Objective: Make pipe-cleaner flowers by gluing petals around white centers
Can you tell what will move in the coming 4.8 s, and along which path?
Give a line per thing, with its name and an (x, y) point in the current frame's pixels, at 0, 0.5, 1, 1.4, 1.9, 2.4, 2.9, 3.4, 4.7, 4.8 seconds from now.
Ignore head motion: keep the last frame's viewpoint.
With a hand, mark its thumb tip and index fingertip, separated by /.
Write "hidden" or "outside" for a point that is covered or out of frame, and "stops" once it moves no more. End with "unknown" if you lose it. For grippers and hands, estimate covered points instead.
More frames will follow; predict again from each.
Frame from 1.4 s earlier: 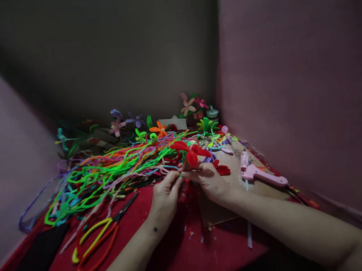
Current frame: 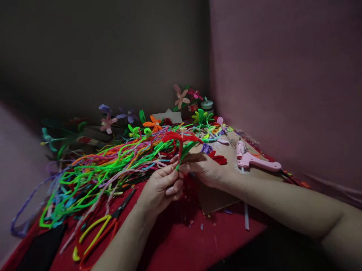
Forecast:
left hand: (181, 170)/(183, 176) (178, 173)/(181, 177) (181, 169)/(182, 174) (181, 174)/(182, 178) (180, 172)/(183, 178) (183, 169)/(185, 171) (182, 170)/(182, 177) (181, 168)/(179, 174) (179, 176)/(180, 184) (177, 175)/(176, 183)
right hand: (181, 169)/(178, 166) (180, 165)/(177, 167) (179, 168)/(178, 173) (180, 170)/(177, 167) (181, 169)/(177, 167) (180, 166)/(175, 165) (179, 166)/(175, 168) (178, 167)/(178, 168) (176, 175)/(178, 167) (173, 173)/(175, 169)

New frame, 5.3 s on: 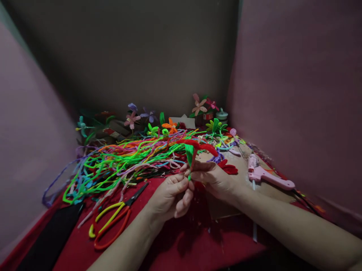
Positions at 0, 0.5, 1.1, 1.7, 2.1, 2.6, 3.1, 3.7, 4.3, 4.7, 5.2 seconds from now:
red pipe-cleaner flower with green leaf: (192, 156) (198, 158) (192, 156) (198, 159) (196, 160) (198, 159) (200, 158) (199, 160) (191, 173) (188, 179) (187, 181)
left hand: (190, 178)/(192, 189) (188, 180)/(191, 182) (188, 175)/(188, 178) (193, 183)/(194, 178) (187, 180)/(191, 181) (191, 178)/(189, 186) (193, 179)/(194, 183) (193, 181)/(194, 189) (196, 183)/(195, 178) (191, 188)/(185, 181) (192, 190)/(184, 186)
right hand: (191, 178)/(186, 170) (192, 175)/(188, 169) (188, 176)/(183, 171) (193, 175)/(190, 164) (188, 175)/(184, 169) (190, 177)/(186, 171) (192, 179)/(188, 171) (190, 177)/(187, 174) (187, 197)/(183, 182) (192, 198)/(186, 199) (194, 205)/(191, 196)

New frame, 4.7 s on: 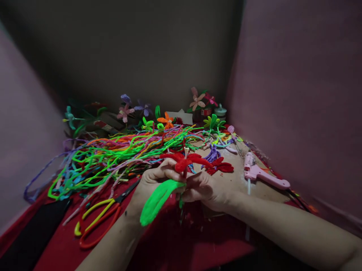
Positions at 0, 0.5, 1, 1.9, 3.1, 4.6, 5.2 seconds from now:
red pipe-cleaner flower with green leaf: (181, 178) (180, 180) (182, 169) (195, 155) (193, 158) stops
left hand: (183, 187)/(178, 180) (184, 190)/(176, 185) (178, 174)/(175, 163) (183, 176)/(187, 174) (187, 179)/(188, 186) (186, 177)/(187, 186) (181, 178)/(183, 189)
right hand: (184, 199)/(177, 199) (186, 205)/(183, 196) (183, 191)/(180, 183) (188, 170)/(185, 169) (187, 179)/(183, 175) unknown

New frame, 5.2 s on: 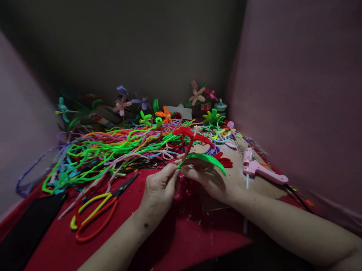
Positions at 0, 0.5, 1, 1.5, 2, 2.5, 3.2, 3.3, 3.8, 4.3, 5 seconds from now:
left hand: (180, 172)/(182, 183) (185, 170)/(185, 180) (187, 172)/(188, 182) (185, 177)/(184, 174) (183, 170)/(184, 174) (182, 171)/(184, 177) (184, 171)/(186, 177) (184, 170)/(186, 173) (184, 171)/(184, 169) (184, 169)/(188, 163) (183, 169)/(189, 166)

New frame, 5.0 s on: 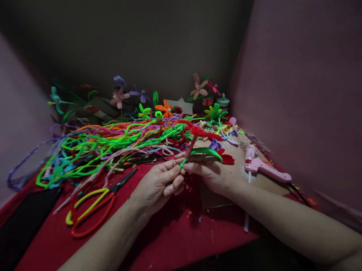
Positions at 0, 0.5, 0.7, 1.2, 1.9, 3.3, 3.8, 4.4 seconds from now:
red pipe-cleaner flower with green leaf: (193, 145) (194, 147) (195, 148) (196, 146) (193, 145) (195, 145) (200, 147) (197, 148)
left hand: (184, 165)/(190, 162) (181, 173)/(182, 170) (180, 170)/(184, 170) (184, 169)/(186, 175) (183, 169)/(184, 177) (184, 169)/(184, 179) (181, 172)/(182, 166) (178, 172)/(186, 162)

